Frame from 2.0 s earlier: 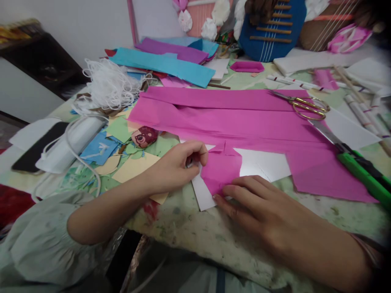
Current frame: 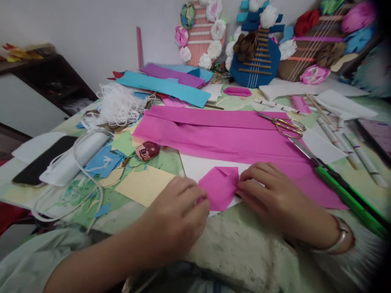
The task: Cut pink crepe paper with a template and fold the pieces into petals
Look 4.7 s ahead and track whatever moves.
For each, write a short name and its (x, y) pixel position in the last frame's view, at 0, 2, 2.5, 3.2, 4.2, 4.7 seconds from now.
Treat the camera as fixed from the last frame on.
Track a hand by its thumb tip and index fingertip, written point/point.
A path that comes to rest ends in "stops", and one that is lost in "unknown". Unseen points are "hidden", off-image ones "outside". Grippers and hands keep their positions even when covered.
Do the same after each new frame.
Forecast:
right hand: (241, 190)/(238, 193) (242, 195)/(238, 197) (242, 191)/(241, 196) (241, 192)/(242, 196) (241, 193)/(237, 193) (242, 199)/(234, 201)

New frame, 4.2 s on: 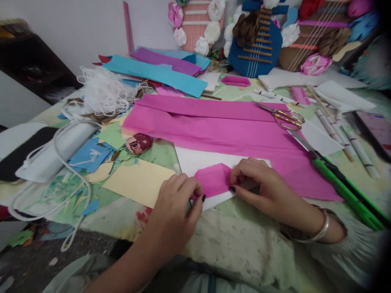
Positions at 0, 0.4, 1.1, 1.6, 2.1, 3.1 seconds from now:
right hand: (238, 186)/(235, 187) (240, 193)/(231, 195) (239, 206)/(237, 203) (233, 205)/(231, 202) (238, 197)/(239, 201) (239, 198)/(243, 205)

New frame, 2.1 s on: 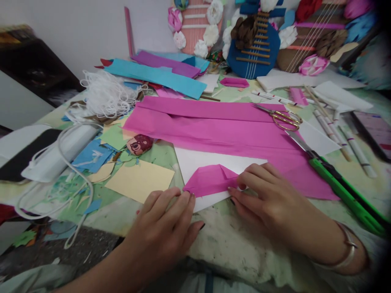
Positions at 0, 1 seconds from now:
left hand: (200, 219)/(199, 201) (191, 221)/(204, 199)

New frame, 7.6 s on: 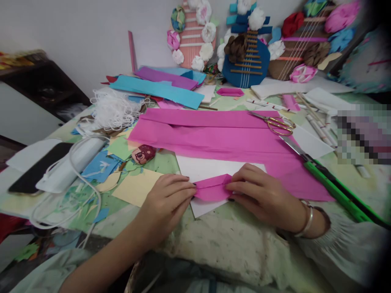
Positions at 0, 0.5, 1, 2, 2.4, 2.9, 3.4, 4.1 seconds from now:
left hand: (191, 195)/(200, 193) (196, 201)/(202, 201) (194, 201)/(199, 204) (192, 197)/(196, 202) (193, 197)/(196, 203) (191, 198)/(196, 199) (201, 213)/(206, 202) (196, 213)/(207, 200)
right hand: (232, 193)/(226, 192) (233, 192)/(228, 194) (232, 191)/(231, 195) (232, 190)/(232, 194) (231, 188)/(230, 193) (232, 190)/(230, 190) (228, 199)/(222, 200) (231, 200)/(223, 196)

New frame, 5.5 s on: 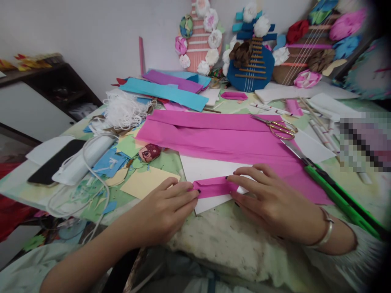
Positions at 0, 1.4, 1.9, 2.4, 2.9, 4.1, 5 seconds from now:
small pink crepe paper petal: (214, 187) (232, 176) (233, 168) (236, 167) (237, 166) (239, 160) (238, 159)
left hand: (189, 211)/(200, 202) (225, 173)/(226, 165) (224, 162)/(226, 159) (227, 168)/(228, 156) (231, 165)/(230, 160) (220, 165)/(225, 162) (228, 160)/(222, 152)
right hand: (237, 197)/(234, 199) (240, 172)/(231, 166) (246, 168)/(242, 164) (248, 166)/(243, 163) (250, 168)/(240, 162) (261, 171)/(257, 167) (255, 163)/(249, 154)

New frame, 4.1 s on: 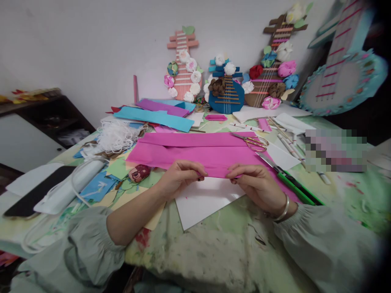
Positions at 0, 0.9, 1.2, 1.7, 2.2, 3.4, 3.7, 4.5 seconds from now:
small pink crepe paper petal: (216, 172) (217, 171) (218, 181) (221, 182) (222, 181) (219, 175) (219, 174) (223, 174)
left hand: (201, 178)/(205, 175) (209, 173)/(204, 167) (214, 183)/(213, 182) (215, 187)/(212, 185) (216, 186)/(211, 189) (212, 177)/(210, 180) (213, 181)/(209, 180) (217, 181)/(211, 179)
right hand: (235, 180)/(231, 177) (230, 173)/(226, 167) (226, 177)/(221, 174) (226, 174)/(221, 174) (226, 173)/(221, 173) (229, 173)/(227, 166) (229, 171)/(227, 163) (228, 171)/(227, 174)

